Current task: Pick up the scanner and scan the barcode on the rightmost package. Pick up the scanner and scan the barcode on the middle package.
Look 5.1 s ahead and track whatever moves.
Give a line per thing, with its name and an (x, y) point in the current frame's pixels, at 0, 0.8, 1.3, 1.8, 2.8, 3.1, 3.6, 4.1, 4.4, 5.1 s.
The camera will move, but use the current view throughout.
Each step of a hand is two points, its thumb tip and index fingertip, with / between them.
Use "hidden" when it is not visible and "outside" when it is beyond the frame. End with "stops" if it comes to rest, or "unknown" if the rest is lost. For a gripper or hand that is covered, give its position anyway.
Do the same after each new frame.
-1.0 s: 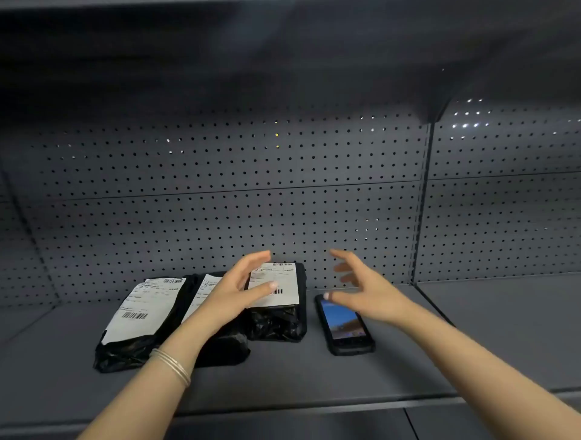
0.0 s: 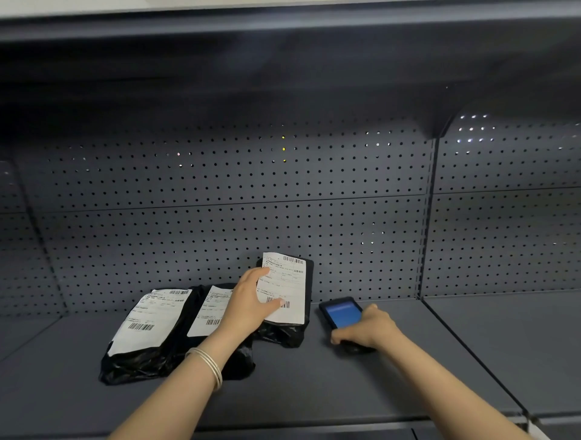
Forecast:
black handheld scanner with blue screen: (347, 322) (347, 310) (351, 312) (347, 305) (246, 298) (234, 297) (244, 298) (231, 310) (225, 332) (224, 325)
small black package with white label: (285, 298) (288, 296) (287, 296) (287, 309) (256, 315) stops
boxy black package with white label: (218, 327) (218, 327) (218, 327) (218, 327) (204, 324) (197, 323) (197, 317) (173, 312) (165, 320) (176, 314)
left hand: (282, 299)/(268, 268) (281, 314)/(268, 271) (280, 315)/(266, 271) (274, 304)/(268, 279) (208, 288)/(206, 295) (206, 281)/(201, 286) (210, 274)/(203, 288) (196, 264)/(189, 276) (193, 268)/(186, 280) (199, 266)/(190, 278)
right hand: (329, 342)/(364, 322) (334, 336)/(352, 305) (333, 336)/(362, 323) (332, 330)/(358, 315) (235, 321)/(264, 306) (220, 319)/(255, 299) (234, 322)/(267, 300) (217, 344)/(265, 307) (205, 377)/(265, 322) (203, 374)/(268, 322)

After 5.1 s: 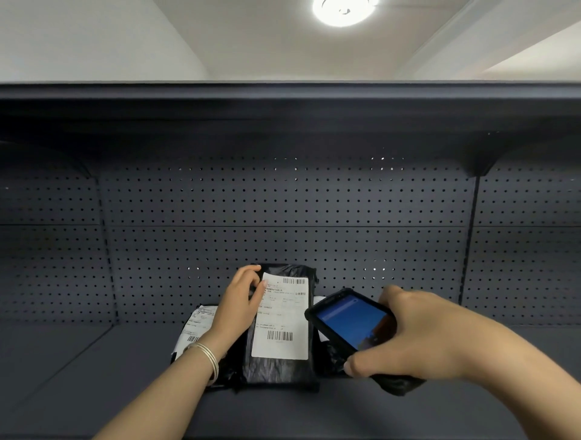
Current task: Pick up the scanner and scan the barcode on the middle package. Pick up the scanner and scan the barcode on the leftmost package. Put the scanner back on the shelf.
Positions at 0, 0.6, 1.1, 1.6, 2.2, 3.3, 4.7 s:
black handheld scanner with blue screen: (361, 334) (330, 339) (238, 328) (231, 313) (246, 310) (288, 303) (400, 340)
boxy black package with white label: (281, 325) (285, 343) (287, 357) stops
crinkled black package with long white label: (197, 340) (197, 340) (215, 349) (213, 334) (211, 322) (221, 346) (221, 346)
left hand: (265, 283)/(256, 295) (271, 298)/(261, 309) (198, 319)/(195, 315) (195, 293)/(198, 293) (191, 289)/(194, 282) (218, 295)/(216, 285) (339, 320)/(335, 310)
right hand: (343, 376)/(374, 336) (314, 353)/(338, 321) (214, 361)/(250, 324) (207, 343)/(247, 315) (219, 343)/(261, 317) (267, 324)/(297, 284) (389, 351)/(412, 343)

